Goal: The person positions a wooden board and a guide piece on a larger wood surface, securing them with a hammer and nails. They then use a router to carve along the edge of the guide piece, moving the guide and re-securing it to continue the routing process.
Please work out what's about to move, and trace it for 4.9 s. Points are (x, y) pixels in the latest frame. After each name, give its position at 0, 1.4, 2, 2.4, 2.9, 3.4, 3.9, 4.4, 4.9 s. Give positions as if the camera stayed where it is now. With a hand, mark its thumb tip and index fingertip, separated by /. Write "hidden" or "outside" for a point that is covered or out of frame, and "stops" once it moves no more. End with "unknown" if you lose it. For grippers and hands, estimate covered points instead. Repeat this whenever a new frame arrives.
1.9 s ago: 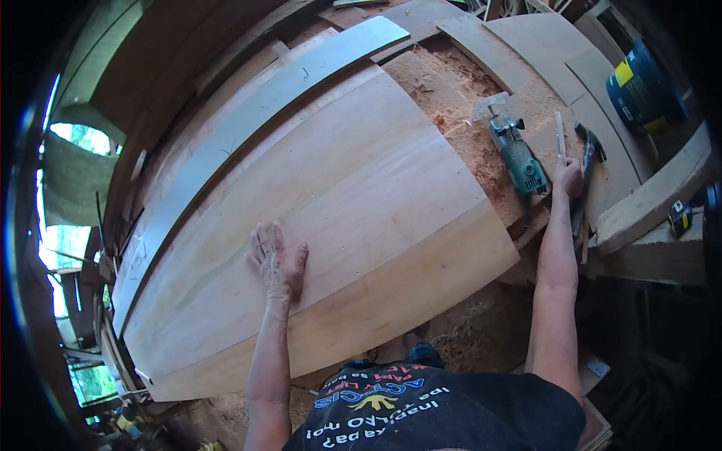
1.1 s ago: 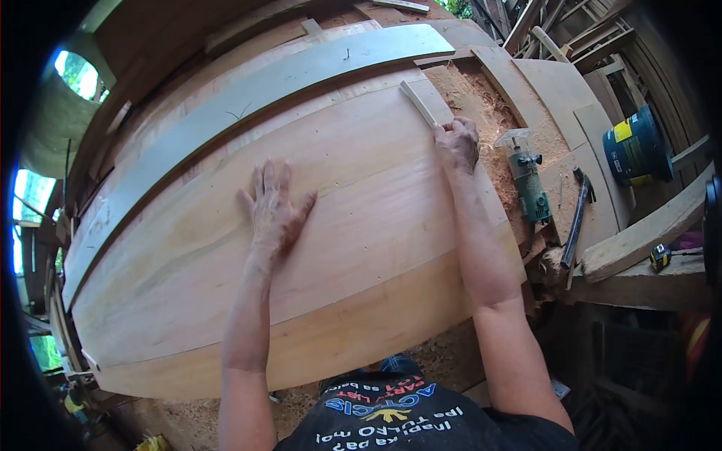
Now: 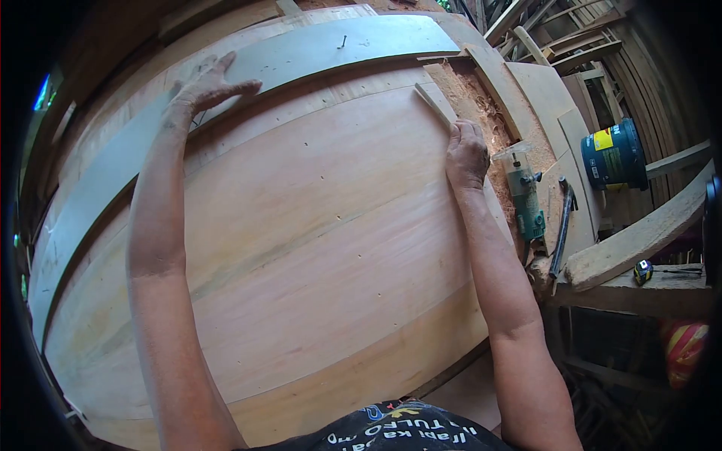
long white guide board: (186, 104) (192, 113) (191, 119) (190, 113) (193, 107) stops
thin wooden gauge stick: (441, 114) (446, 108) (443, 104) (443, 104) (442, 102) (442, 102) (440, 100) stops
left hand: (258, 90)/(231, 54) (253, 128)/(253, 63) (248, 122)/(254, 62) (258, 111)/(254, 59) (279, 79)/(251, 46) (280, 113)/(277, 53) (275, 103)/(276, 50) stops
right hand: (452, 125)/(455, 125) (458, 124)/(463, 126) (451, 115)/(453, 115) (447, 109)/(449, 110) (444, 105)/(447, 106) (443, 107)/(446, 107) (442, 104)/(446, 104) stops

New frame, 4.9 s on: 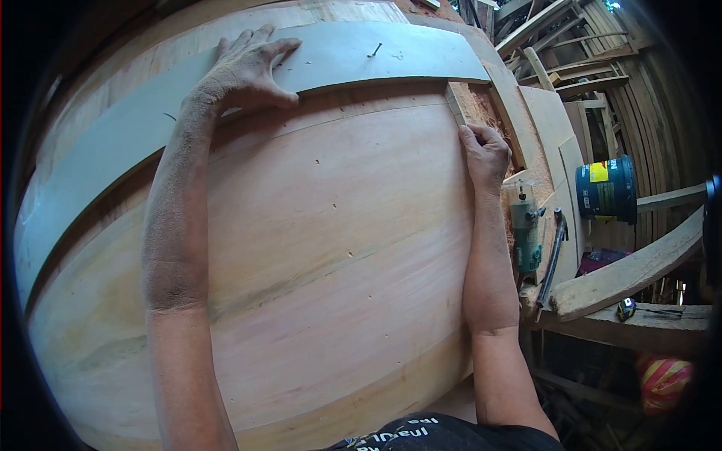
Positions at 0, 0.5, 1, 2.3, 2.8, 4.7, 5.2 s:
long white guide board: (180, 96) (178, 102) (178, 100) hidden (175, 69) stops
thin wooden gauge stick: (461, 120) (461, 122) (461, 121) (443, 161) (443, 161) (139, 240) hidden
black claw hammer: (554, 254) (554, 254) (554, 254) (565, 253) (506, 299) (373, 376) hidden
right hand: (464, 128)/(469, 128) (462, 128)/(467, 126) (463, 127)/(468, 128) (555, 262)/(555, 270) (499, 348)/(514, 324) (134, 253)/(153, 240) unknown

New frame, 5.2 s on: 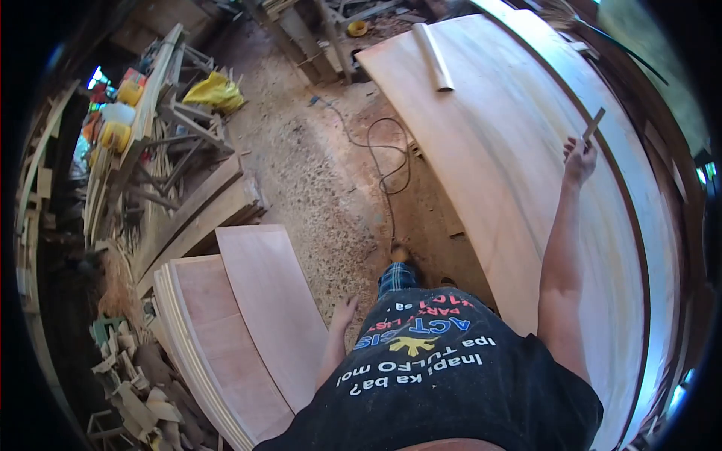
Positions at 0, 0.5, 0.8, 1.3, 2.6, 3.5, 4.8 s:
long white guide board: (643, 192) (643, 192) (643, 192) (643, 192) (643, 192) (537, 18) (543, 23)
thin wooden gauge stick: (590, 130) (557, 105) (573, 124) (513, 48) (492, 52) (489, 26) (481, 11)
left hand: (358, 299)/(356, 298) (311, 185)/(314, 188) (301, 149)/(303, 153) (322, 82)/(322, 86) outside (502, 3)/(503, 13) (505, 9)/(505, 17)
right hand: (583, 140)/(583, 140) (550, 110)/(551, 115) (563, 123)/(564, 131) (506, 53)/(507, 58) (490, 53)/(492, 60) (484, 27)/(487, 31) (482, 13)/(482, 18)

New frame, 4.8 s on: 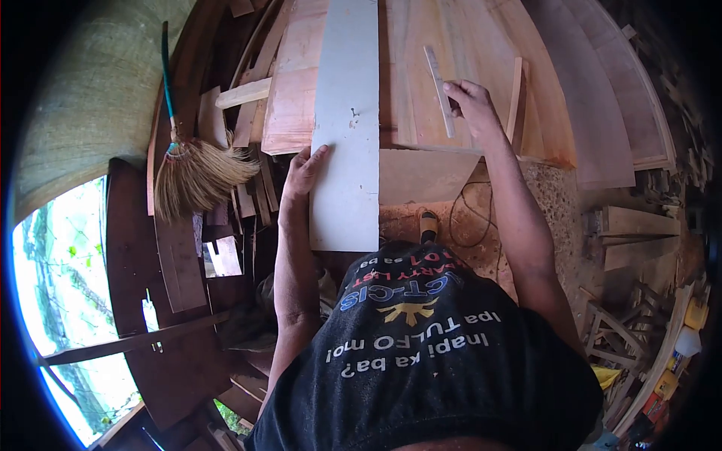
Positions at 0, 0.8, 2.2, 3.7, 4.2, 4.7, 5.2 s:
thin wooden gauge stick: (440, 91) (444, 91) (412, 115) (407, 115) (407, 116) (407, 116) (412, 109)
right hand: (444, 86)/(441, 91) (449, 91)/(452, 77) (420, 111)/(416, 112) (416, 112)/(412, 113) unknown

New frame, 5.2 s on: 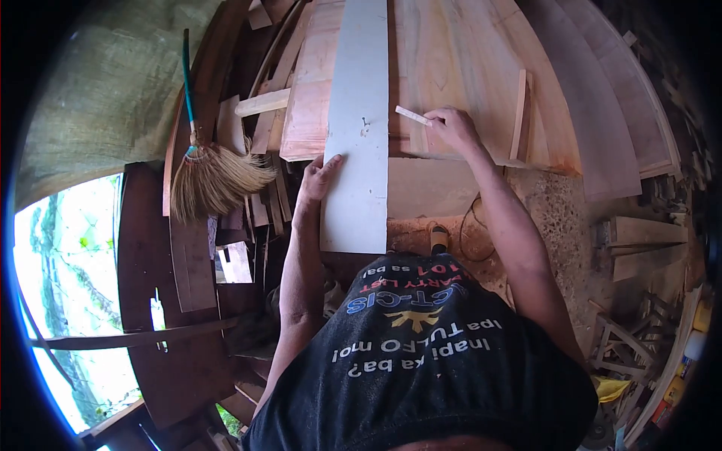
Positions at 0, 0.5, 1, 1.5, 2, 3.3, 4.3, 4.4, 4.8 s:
long white guide board: (363, 39) (380, 24) stops
thin wooden gauge stick: (423, 120) (442, 124) (442, 124) (442, 124) (442, 124) outside outside outside outside
left hand: (338, 156)/(342, 155) (332, 146)/(317, 146) (476, 91)/(462, 79) (474, 92)/(452, 75) (473, 82)/(454, 77) outside outside outside outside
right hand: (430, 120)/(427, 115) (471, 237)/(468, 234) (543, 256)/(540, 256) (579, 255)/(576, 255) (600, 191)/(597, 191) (584, 72)/(582, 73) outside outside outside

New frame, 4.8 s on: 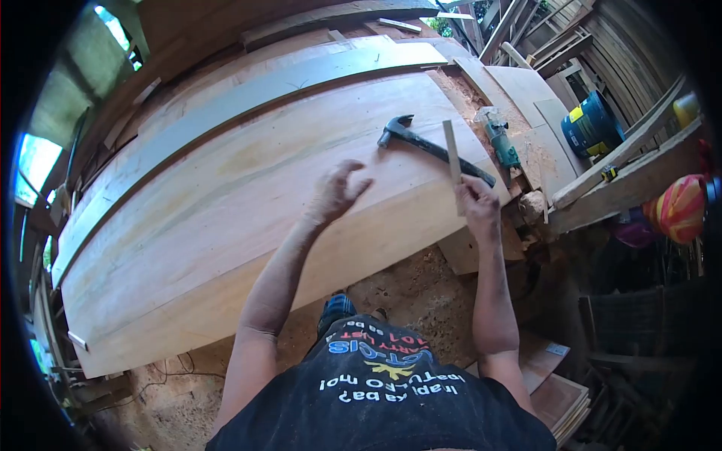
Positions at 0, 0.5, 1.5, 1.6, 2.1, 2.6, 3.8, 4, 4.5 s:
long white guide board: (214, 115) (214, 115) (296, 73) stops
thin wooden gauge stick: (453, 167) (434, 96) (419, 83) stops
black claw hammer: (431, 150) (431, 150) (431, 150) (431, 150) (431, 150) (431, 150) (430, 123) (425, 94) (412, 81)
left hand: (370, 181)/(360, 169) (334, 99)/(321, 88) (344, 86)/(336, 58) (341, 86)/(336, 58) stops
right hand: (457, 185)/(456, 179) (439, 106)/(443, 106) (426, 88)/(427, 87) (426, 89)/(428, 87) (426, 89)/(428, 87) (425, 89)/(427, 87) (427, 126)/(431, 120) (423, 100)/(426, 86) (414, 92)/(416, 75)

